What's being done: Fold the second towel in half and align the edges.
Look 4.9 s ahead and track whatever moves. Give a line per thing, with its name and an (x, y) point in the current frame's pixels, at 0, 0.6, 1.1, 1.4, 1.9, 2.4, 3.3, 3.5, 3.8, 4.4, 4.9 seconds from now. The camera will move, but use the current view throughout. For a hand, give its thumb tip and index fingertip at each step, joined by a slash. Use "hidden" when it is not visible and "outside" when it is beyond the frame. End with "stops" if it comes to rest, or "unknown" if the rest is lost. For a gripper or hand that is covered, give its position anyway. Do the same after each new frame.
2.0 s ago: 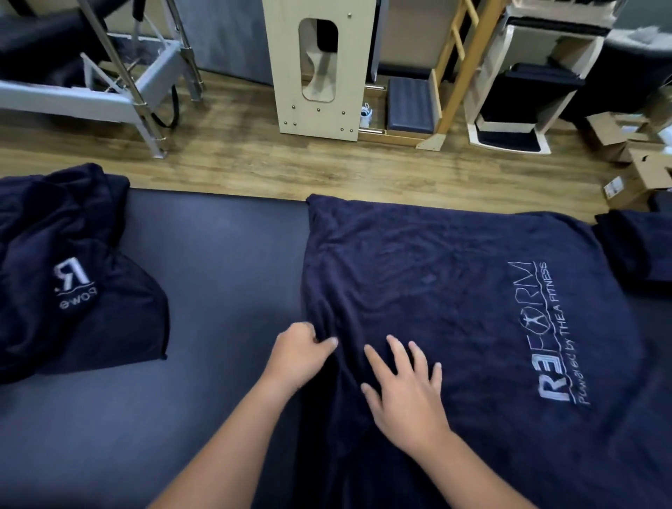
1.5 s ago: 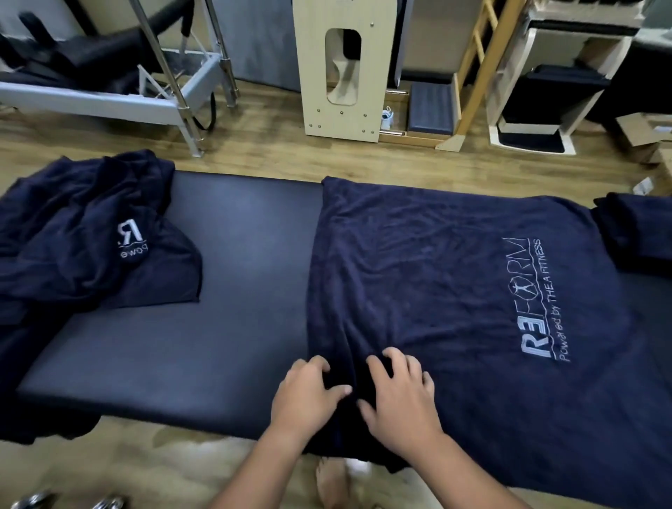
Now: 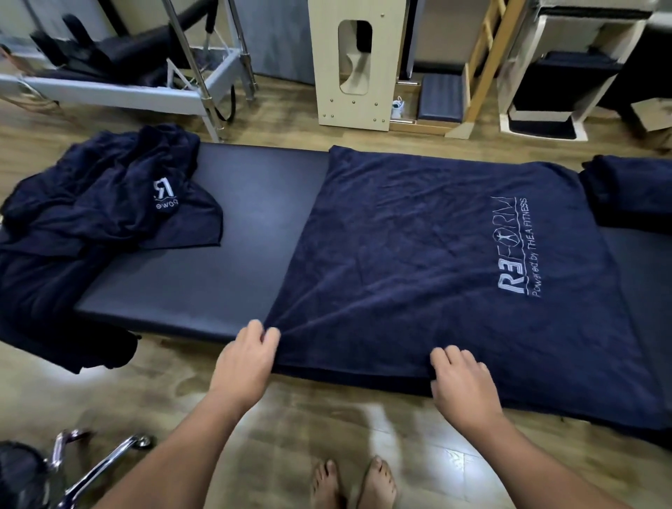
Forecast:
navy towel with white logo: (452, 273) (439, 267) (442, 268) (449, 272) (458, 276) (465, 271) (457, 218) (453, 208) (449, 193) (450, 197) (457, 230)
left hand: (239, 377)/(261, 354) (287, 375)/(282, 362) (389, 385)/(421, 349) (414, 384)/(422, 349) (432, 400)/(468, 361) (350, 374)/(357, 359) (357, 228)/(356, 227) (359, 181)/(362, 180) (367, 162)/(372, 146) (394, 227)/(396, 224) (396, 276)/(394, 269)
right hand: (449, 401)/(444, 381) (472, 410)/(470, 405) (548, 402)/(557, 396) (585, 413)/(597, 418) (664, 426)/outside (575, 424)/(586, 410) (595, 265)/(578, 261) (576, 234)/(560, 222) (546, 200)/(548, 176) (530, 254)/(523, 247) (540, 296)/(540, 294)

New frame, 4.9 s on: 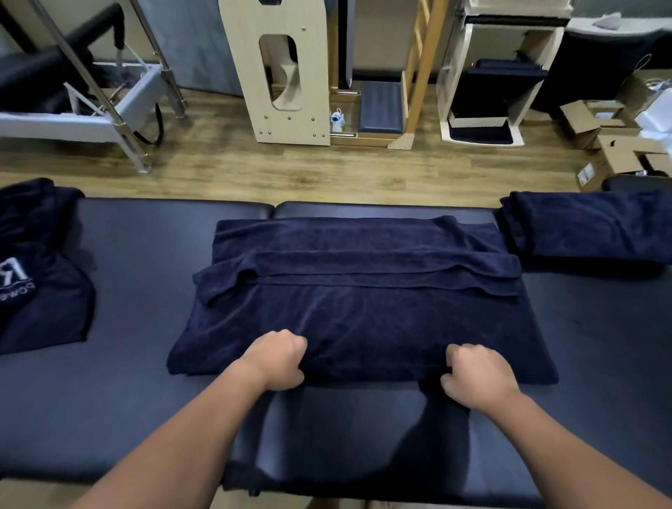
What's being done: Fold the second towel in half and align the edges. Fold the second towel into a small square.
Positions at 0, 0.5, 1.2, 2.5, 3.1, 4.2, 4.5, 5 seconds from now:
navy towel with white logo: (362, 302) (364, 323) (353, 316) (287, 312) (271, 319) (267, 317) (265, 322) (255, 317)
left hand: (292, 368)/(291, 360) (269, 347)/(269, 327) (213, 245)/(210, 249) (214, 327)/(189, 330) (188, 360)/(171, 381) (177, 381)/(160, 397) (179, 383)/(156, 402) (125, 380)/(116, 373)
right hand: (454, 375)/(456, 371) (451, 351)/(453, 345) (465, 257)/(461, 247) (219, 241)/(226, 227) (195, 249)/(216, 251) (212, 257)/(223, 252) (202, 264)/(206, 260) (186, 236)/(182, 218)

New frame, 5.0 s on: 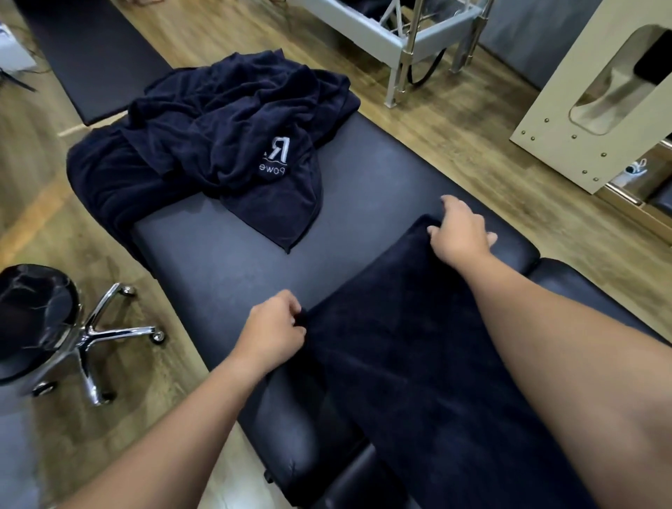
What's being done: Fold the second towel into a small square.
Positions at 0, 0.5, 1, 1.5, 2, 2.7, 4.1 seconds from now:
navy towel with white logo: (446, 378) (517, 433) (516, 446) (547, 473) (575, 468) outside (470, 383)
left hand: (297, 326)/(295, 314) (398, 359)/(383, 295) (563, 450)/(607, 397) (580, 494)/(655, 415) outside outside (451, 257)/(492, 259)
right hand: (434, 226)/(443, 203) (466, 334)/(493, 305) outside outside outside outside (372, 374)/(407, 331)

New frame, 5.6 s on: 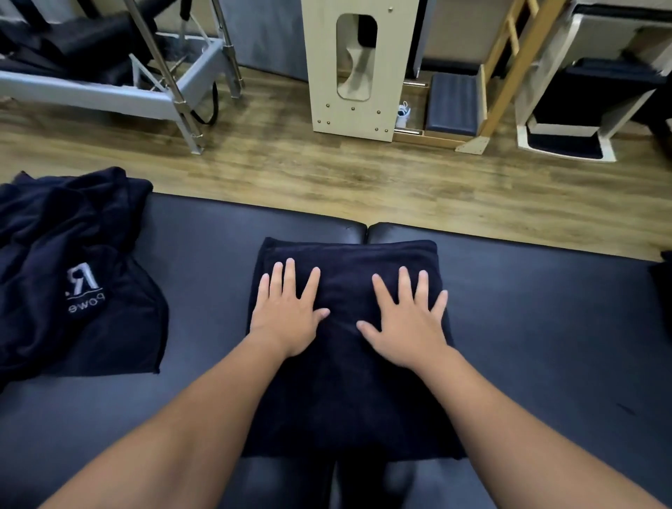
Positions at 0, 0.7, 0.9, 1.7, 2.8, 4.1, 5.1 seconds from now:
navy towel with white logo: (350, 346) (342, 363) (340, 370) (311, 413) (336, 318) (548, 463) outside
left hand: (325, 305)/(313, 265) (302, 461)/(303, 404) (263, 454)/(278, 402) (236, 389)/(250, 369) (284, 298)/(278, 268) (460, 431)/(443, 372) outside
right hand: (359, 319)/(379, 273) (444, 495)/(428, 408) (449, 482)/(428, 401) (441, 419)/(434, 393) (381, 322)/(399, 292) (546, 478)/(607, 455) outside

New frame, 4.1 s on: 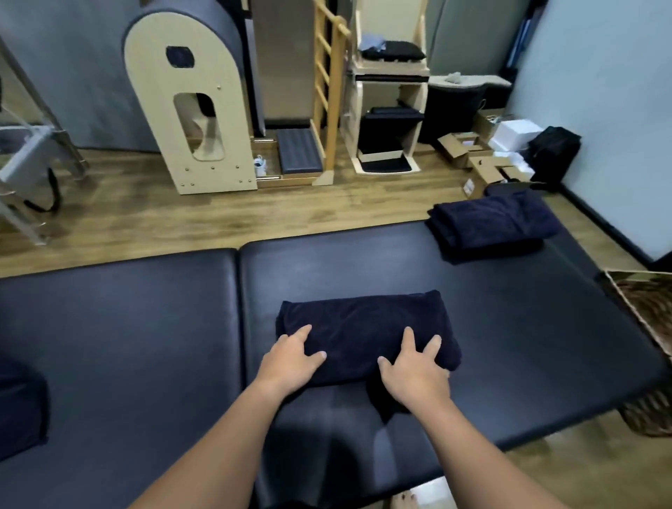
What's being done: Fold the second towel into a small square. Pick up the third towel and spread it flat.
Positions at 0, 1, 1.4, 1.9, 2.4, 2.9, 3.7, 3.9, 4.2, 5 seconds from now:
navy towel with white logo: (365, 334) (540, 265) (536, 257) (484, 260) stops
navy towel with white logo: (19, 404) (19, 404) (19, 404) (19, 404) (19, 404) (19, 404) (19, 404) (19, 404) (19, 404) outside
left hand: (325, 351)/(309, 322) (505, 282)/(492, 264) (496, 272)/(476, 256) (441, 349)/(436, 363) outside outside outside outside outside outside
right hand: (383, 355)/(412, 328) (541, 280)/(564, 261) (536, 268)/(554, 251) (488, 328)/(488, 307) outside outside outside outside outside outside

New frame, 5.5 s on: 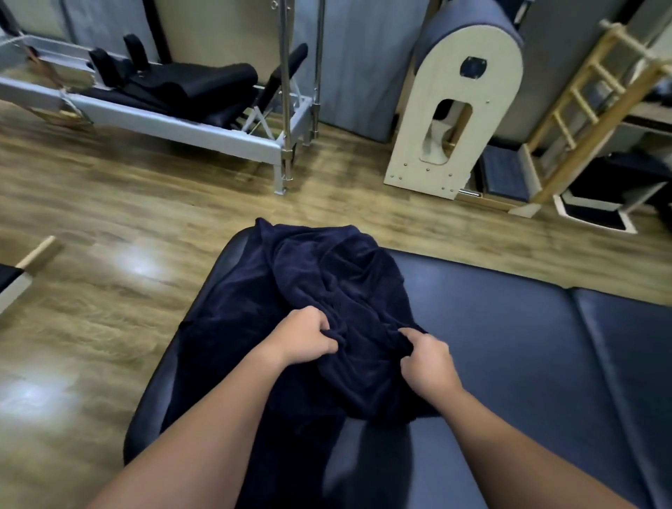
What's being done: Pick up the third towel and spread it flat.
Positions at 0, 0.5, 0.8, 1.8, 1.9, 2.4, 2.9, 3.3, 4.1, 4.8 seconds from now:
navy towel with white logo: (346, 315) (414, 362) (458, 389) (469, 407) (479, 411) (491, 405) (485, 406) (599, 399) (539, 393) (498, 384)
left hand: (333, 347)/(318, 344) (489, 417)/(480, 408) (622, 473)/(599, 471) (530, 424)/(535, 413) (526, 410)/(533, 398) (558, 424)/(537, 413) (578, 383)/(576, 382) outside (547, 396)/(546, 398) (423, 450)/(421, 447)
right hand: (417, 359)/(400, 328) (595, 428)/(572, 390) outside (634, 475)/(632, 483) outside outside outside outside (633, 420)/(621, 392) (460, 364)/(454, 318)

